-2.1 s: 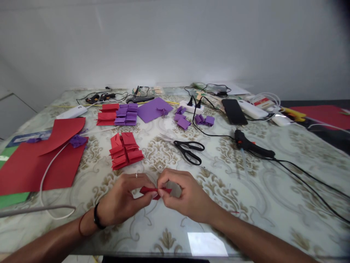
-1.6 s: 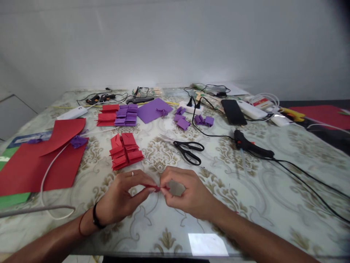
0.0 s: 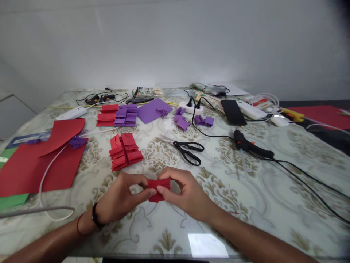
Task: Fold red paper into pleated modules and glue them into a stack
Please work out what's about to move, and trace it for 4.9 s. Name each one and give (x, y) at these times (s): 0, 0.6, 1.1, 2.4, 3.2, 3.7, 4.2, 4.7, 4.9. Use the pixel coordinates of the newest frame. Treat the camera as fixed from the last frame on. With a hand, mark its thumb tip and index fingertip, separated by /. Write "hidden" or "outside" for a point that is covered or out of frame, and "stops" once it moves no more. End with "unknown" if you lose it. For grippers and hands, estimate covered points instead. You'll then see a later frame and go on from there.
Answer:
small folded red paper module: (156, 189) (156, 195) (156, 197) (156, 189) (155, 191) (155, 194) (153, 192) (160, 190) (161, 191)
left hand: (154, 189)/(152, 195) (156, 192)/(154, 202) (153, 191)/(148, 203) (154, 190)/(159, 190) (154, 193)/(157, 195) (153, 194)/(156, 197) (151, 190)/(153, 193) (154, 194)/(152, 199) (157, 196)/(153, 205)
right hand: (157, 185)/(159, 188) (161, 196)/(167, 197) (165, 196)/(171, 196) (163, 188)/(165, 194) (160, 192)/(161, 195) (163, 196)/(165, 200) (161, 188)/(162, 191) (158, 192)/(159, 193) (159, 195)/(159, 195)

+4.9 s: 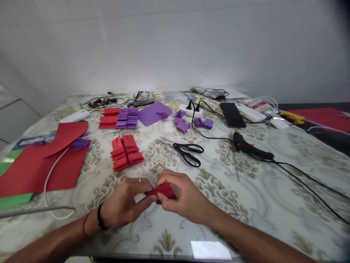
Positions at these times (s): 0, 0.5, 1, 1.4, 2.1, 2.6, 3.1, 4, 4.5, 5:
small folded red paper module: (161, 191) (155, 193) (155, 193) (153, 195) (155, 192) (157, 190) (156, 184) (151, 179) (156, 179) (158, 185)
left hand: (157, 196)/(153, 204) (152, 192)/(145, 203) (155, 196)/(155, 201) (152, 193)/(153, 197) (151, 194)/(152, 195) (146, 188)/(149, 188) (153, 190)/(153, 193) (150, 188)/(154, 187) (152, 190)/(153, 192) unknown
right hand: (159, 195)/(159, 195) (161, 191)/(164, 193) (160, 196)/(162, 197) (165, 193)/(167, 194) (157, 195)/(157, 197) (160, 188)/(162, 191) (157, 190)/(154, 190) (163, 191)/(167, 192) (156, 192)/(148, 187) (158, 196)/(151, 194)

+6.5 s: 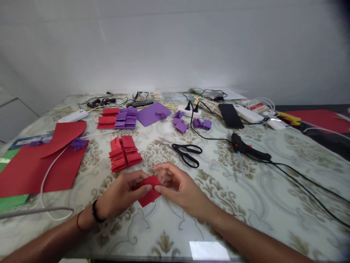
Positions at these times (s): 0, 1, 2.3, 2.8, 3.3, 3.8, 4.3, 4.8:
small folded red paper module: (150, 191) (147, 185) (149, 186) (150, 189) (153, 195) (153, 189) (154, 185) (151, 184)
right hand: (155, 186)/(153, 172) (152, 197)/(148, 183) (157, 187)/(151, 175) (161, 183)/(154, 185) (160, 184)/(156, 185) (160, 184)/(154, 186) (166, 180)/(158, 185) (161, 186)/(155, 181)

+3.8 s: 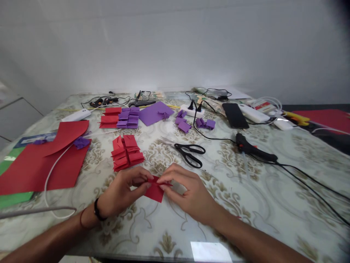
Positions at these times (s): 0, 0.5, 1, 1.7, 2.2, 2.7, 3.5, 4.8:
small folded red paper module: (155, 189) (156, 185) (154, 184) (152, 182) (151, 178) (153, 177) (153, 176) (156, 191)
left hand: (150, 184)/(154, 181) (151, 182)/(154, 174) (150, 178)/(148, 168) (144, 179)/(151, 171) (148, 182)/(150, 180) (150, 186)/(149, 185) (152, 185)/(150, 185) (149, 193)/(154, 196)
right hand: (163, 184)/(157, 186) (169, 180)/(160, 185) (163, 186)/(158, 181) (162, 185)/(155, 183) (159, 187)/(156, 183) (159, 188)/(157, 190) (160, 183)/(157, 185) (164, 188)/(161, 196)

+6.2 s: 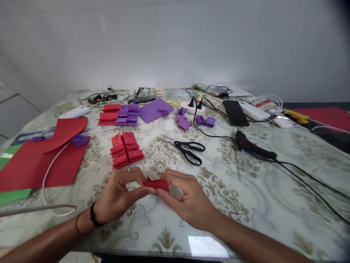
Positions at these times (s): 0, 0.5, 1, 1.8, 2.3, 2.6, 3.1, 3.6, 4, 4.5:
small folded red paper module: (156, 185) (154, 184) (151, 184) (151, 186) (143, 179) (149, 181) (151, 180) (150, 181) (151, 186) (154, 181)
left hand: (155, 189)/(147, 196) (154, 182)/(150, 191) (154, 183)/(149, 190) (154, 188)/(147, 194) (148, 179)/(144, 185) (154, 191)/(153, 162) (146, 176)/(150, 171) (154, 186)/(152, 186) (145, 198)/(151, 194) (150, 188)/(152, 185)
right hand: (158, 186)/(163, 197) (156, 184)/(162, 192) (157, 185)/(162, 192) (159, 190)/(162, 192) (167, 180)/(171, 181) (158, 182)/(164, 189) (156, 183)/(165, 188) (162, 190)/(166, 192) (161, 197)/(165, 197) (160, 192)/(162, 194)

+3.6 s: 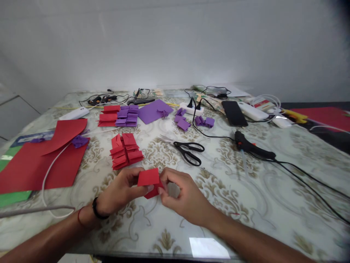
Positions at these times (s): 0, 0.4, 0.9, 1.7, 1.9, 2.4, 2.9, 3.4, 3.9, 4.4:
small folded red paper module: (150, 182) (151, 187) (154, 182) (154, 184) (154, 184) (148, 180) (149, 179) (153, 184) (154, 191) (154, 187)
left hand: (154, 187)/(152, 187) (145, 199)/(151, 194) (150, 189)/(151, 186) (152, 192)/(158, 189) (153, 194)/(156, 192) (146, 189)/(147, 188) (147, 183)/(150, 181) (150, 188)/(154, 190) (145, 199)/(153, 195) (145, 194)/(151, 194)
right hand: (161, 191)/(166, 193) (161, 198)/(165, 198) (160, 193)/(162, 195) (160, 191)/(160, 195) (160, 193)/(162, 195) (164, 189)/(166, 189) (161, 186)/(165, 186) (165, 193)/(169, 193) (162, 201)/(165, 197) (162, 197)/(165, 195)

